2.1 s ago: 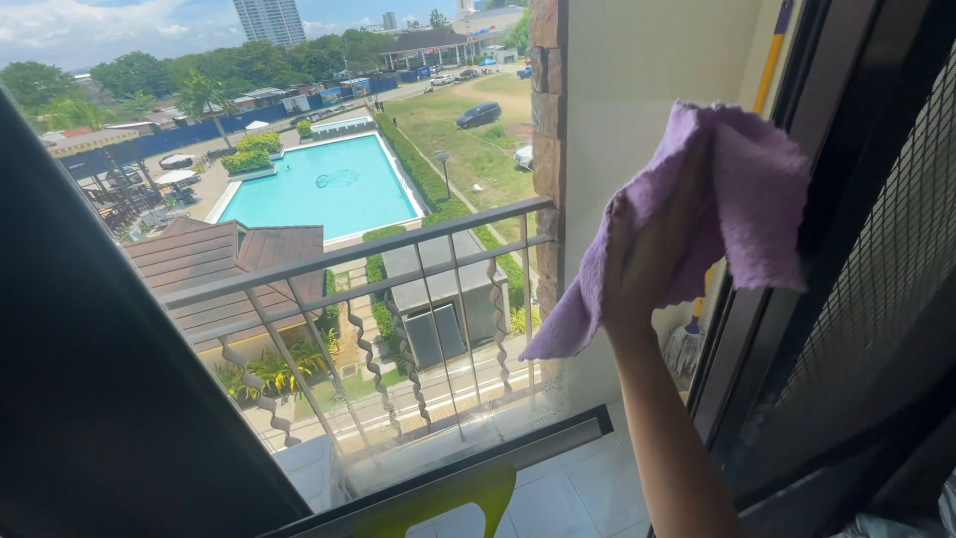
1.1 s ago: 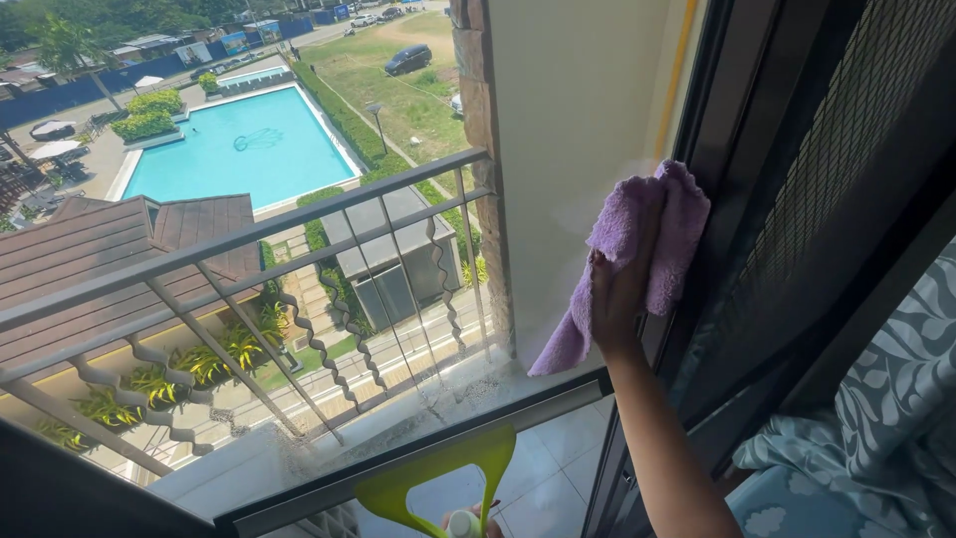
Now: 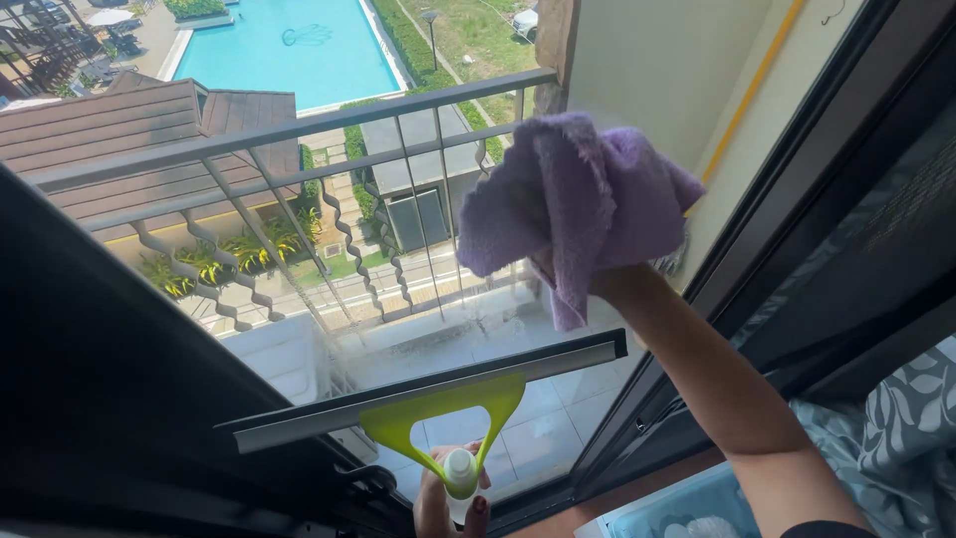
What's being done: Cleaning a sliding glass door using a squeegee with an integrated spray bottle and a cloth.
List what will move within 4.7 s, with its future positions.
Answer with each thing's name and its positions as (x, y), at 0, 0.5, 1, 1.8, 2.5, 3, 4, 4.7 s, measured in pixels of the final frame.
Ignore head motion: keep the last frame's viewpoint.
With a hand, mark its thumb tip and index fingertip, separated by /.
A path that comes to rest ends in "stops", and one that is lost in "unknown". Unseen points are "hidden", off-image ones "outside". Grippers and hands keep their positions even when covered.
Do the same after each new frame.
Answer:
purple cleaning cloth: (575, 202) (516, 248) (418, 169) (368, 149) (267, 281) (366, 387) (460, 357) (511, 373)
green squeegee with spray bottle: (456, 453) (434, 482) (397, 511) outside outside outside outside outside
left hand: (482, 486)/(470, 448) (460, 513)/(449, 478) outside/(419, 510) outside outside outside outside outside
right hand: (523, 192)/(528, 140) (453, 280)/(445, 224) (379, 318)/(338, 251) (350, 381)/(333, 329) (289, 344)/(254, 299) (363, 391)/(337, 362) (454, 365)/(437, 357) (513, 390)/(493, 366)

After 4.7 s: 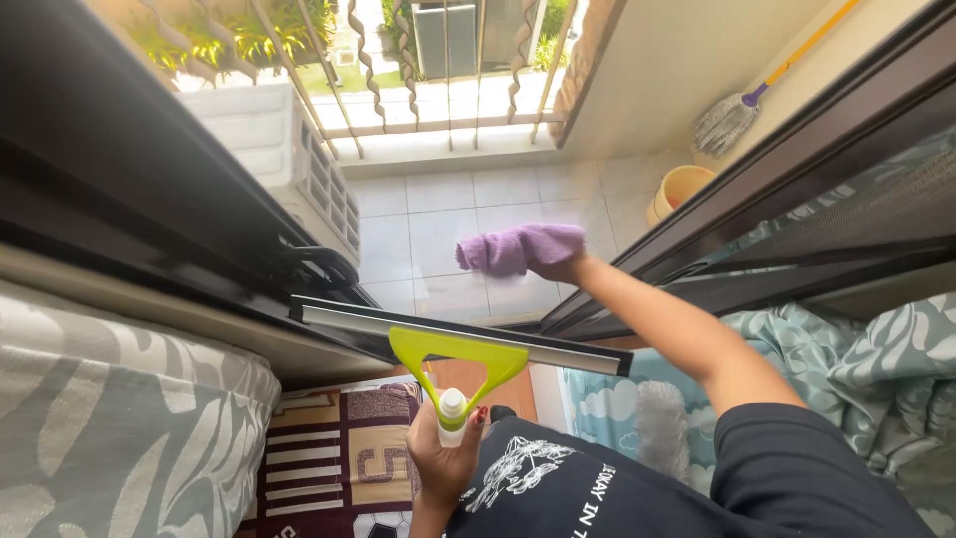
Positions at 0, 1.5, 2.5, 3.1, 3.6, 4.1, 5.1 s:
purple cleaning cloth: (518, 248) (666, 187) (786, 141) (611, 245) (533, 360) (513, 357) (494, 363)
green squeegee with spray bottle: (453, 393) (512, 369) (511, 378) (518, 325) (538, 342) (522, 326) (562, 353)
left hand: (482, 410)/(467, 399) (535, 394)/(520, 382) (530, 400)/(516, 388) (518, 377)/(518, 352) (518, 382)/(525, 357) (518, 377)/(524, 357) (516, 409)/(501, 362)
right hand: (514, 265)/(503, 235) (597, 200)/(654, 179) (710, 97)/(786, 72) (600, 243)/(610, 233) (536, 328)/(523, 317) (566, 343)/(566, 315) (541, 372)/(567, 343)

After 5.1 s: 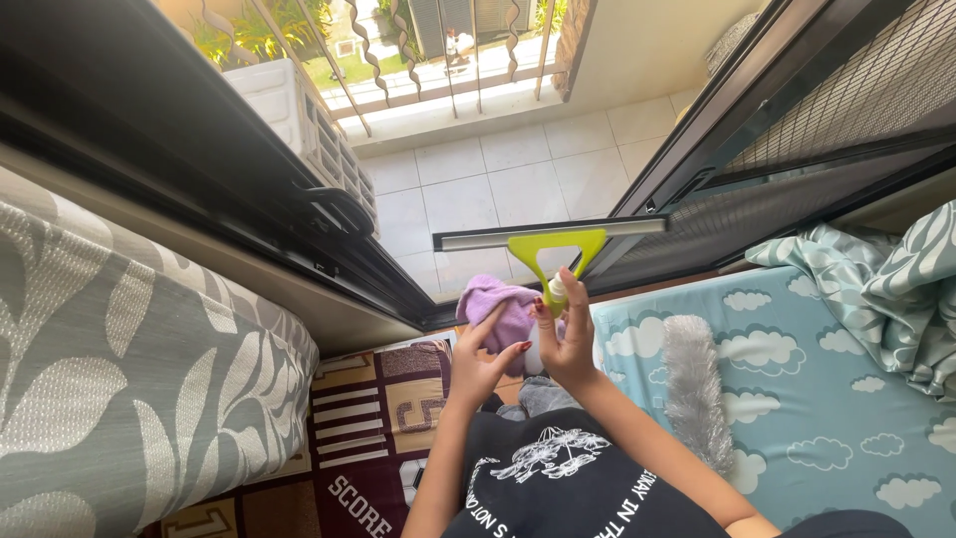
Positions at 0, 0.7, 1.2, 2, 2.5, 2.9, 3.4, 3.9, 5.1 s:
purple cleaning cloth: (496, 306) (493, 383) (485, 348) (508, 367) (503, 343) (513, 370) (497, 333) (564, 317) (433, 151)
green squeegee with spray bottle: (557, 284) (468, 261) (447, 278) (467, 275) (474, 256) (461, 246) (486, 279) (485, 341) (473, 361)
left hand: (522, 348)/(503, 305) (512, 383)/(508, 368) (511, 369)/(508, 357) (529, 375)/(523, 363) (521, 359)/(517, 348) (521, 370)/(518, 359) (514, 354)/(505, 330) (554, 358)/(526, 327) (512, 360)/(501, 346)
right hand: (539, 306)/(560, 272) (463, 287)/(456, 251) (457, 290)/(434, 274) (476, 292)/(451, 283) (480, 278)/(462, 263) (464, 268)/(446, 252) (491, 303)/(480, 282) (518, 373)/(506, 349) (425, 172)/(407, 158)

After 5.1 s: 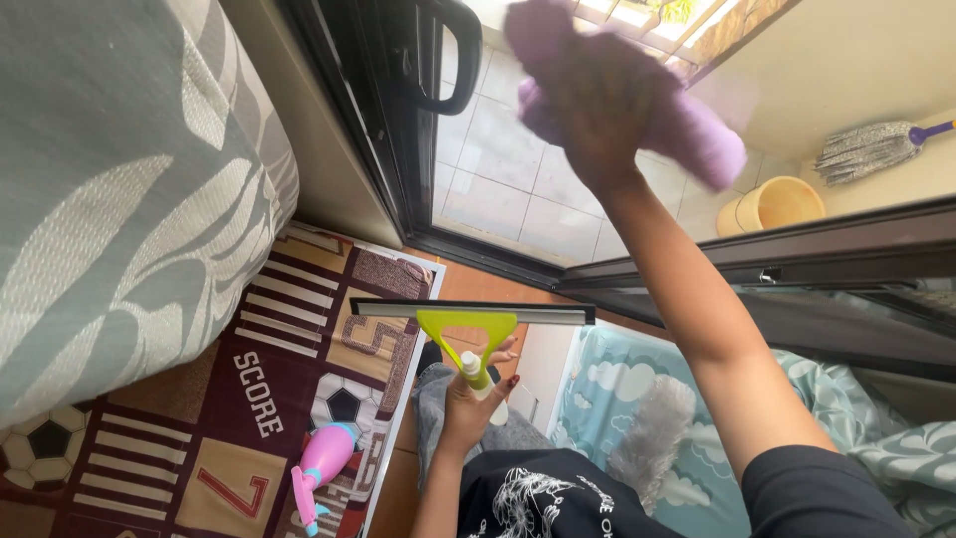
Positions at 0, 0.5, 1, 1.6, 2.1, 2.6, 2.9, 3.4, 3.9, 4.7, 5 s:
purple cleaning cloth: (624, 97) (574, 176) (500, 178) (492, 177) (624, 265) (648, 386) (651, 423) (665, 468) outside hidden hidden
green squeegee with spray bottle: (471, 359) (472, 352) (456, 357) (452, 358) (472, 355) (561, 356) (609, 370) (702, 375) (847, 378) hidden hidden
left hand: (517, 382)/(511, 359) (513, 378)/(507, 356) (499, 379)/(494, 360) (492, 378)/(488, 362) (511, 379)/(509, 363) (578, 396)/(574, 388) (622, 413)/(619, 401) (702, 424)/(702, 408) (796, 420)/(801, 346) outside outside
right hand: (554, 114)/(547, 82) (540, 177)/(517, 148) (495, 174)/(460, 151) (467, 178)/(456, 149) (594, 265)/(586, 255) (674, 352)/(654, 351) (643, 402)/(652, 403) (644, 421)/(666, 417) (780, 395)/(886, 389) unknown

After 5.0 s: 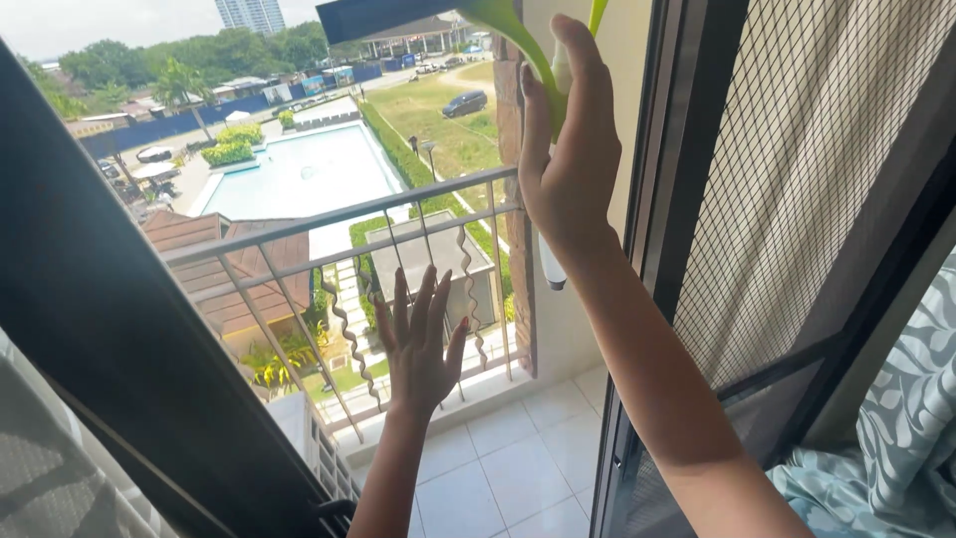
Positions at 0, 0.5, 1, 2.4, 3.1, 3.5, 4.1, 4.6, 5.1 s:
green squeegee with spray bottle: (565, 82) (620, 51) hidden outside (527, 51) outside (536, 13) (509, 48) (533, 121)
left hand: (467, 322)/(447, 277) (462, 341)/(445, 301) (470, 335)/(453, 297) (456, 312)/(447, 277) (466, 338)/(460, 304) (464, 338)/(456, 304) (465, 337)/(457, 303) (463, 339)/(455, 305) (473, 342)/(465, 309)
right hand: (535, 84)/(567, 35) outside unknown

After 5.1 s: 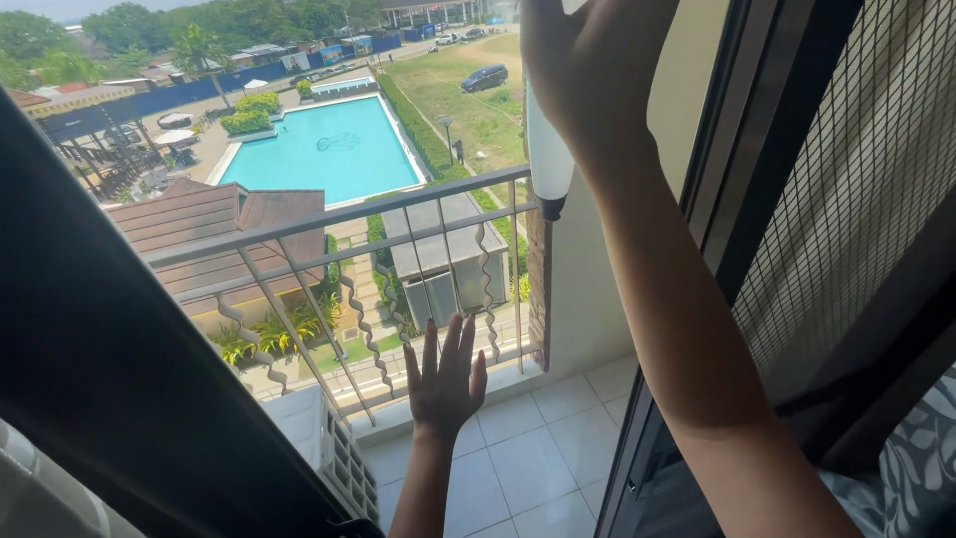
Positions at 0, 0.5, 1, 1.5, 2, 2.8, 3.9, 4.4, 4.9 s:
green squeegee with spray bottle: (547, 112) (583, 117) (579, 213) (582, 227) (548, 220) (621, 270) (618, 177) (600, 200) (615, 254)
left hand: (477, 355)/(469, 319) (483, 352)/(477, 317) (482, 352)/(477, 316) (480, 369)/(471, 330) (555, 465)/(556, 418) (606, 508)/(611, 453) (476, 395)/(439, 359) (474, 394)/(439, 357) (475, 377)/(447, 344)
right hand: outside/(571, 24) (581, 20)/(590, 55) (560, 65)/(581, 65) (550, 147)/(574, 114) (529, 262)/(579, 213) (599, 319)/(634, 252) (586, 110)/(598, 71) (583, 257)/(629, 200) (589, 303)/(648, 249)

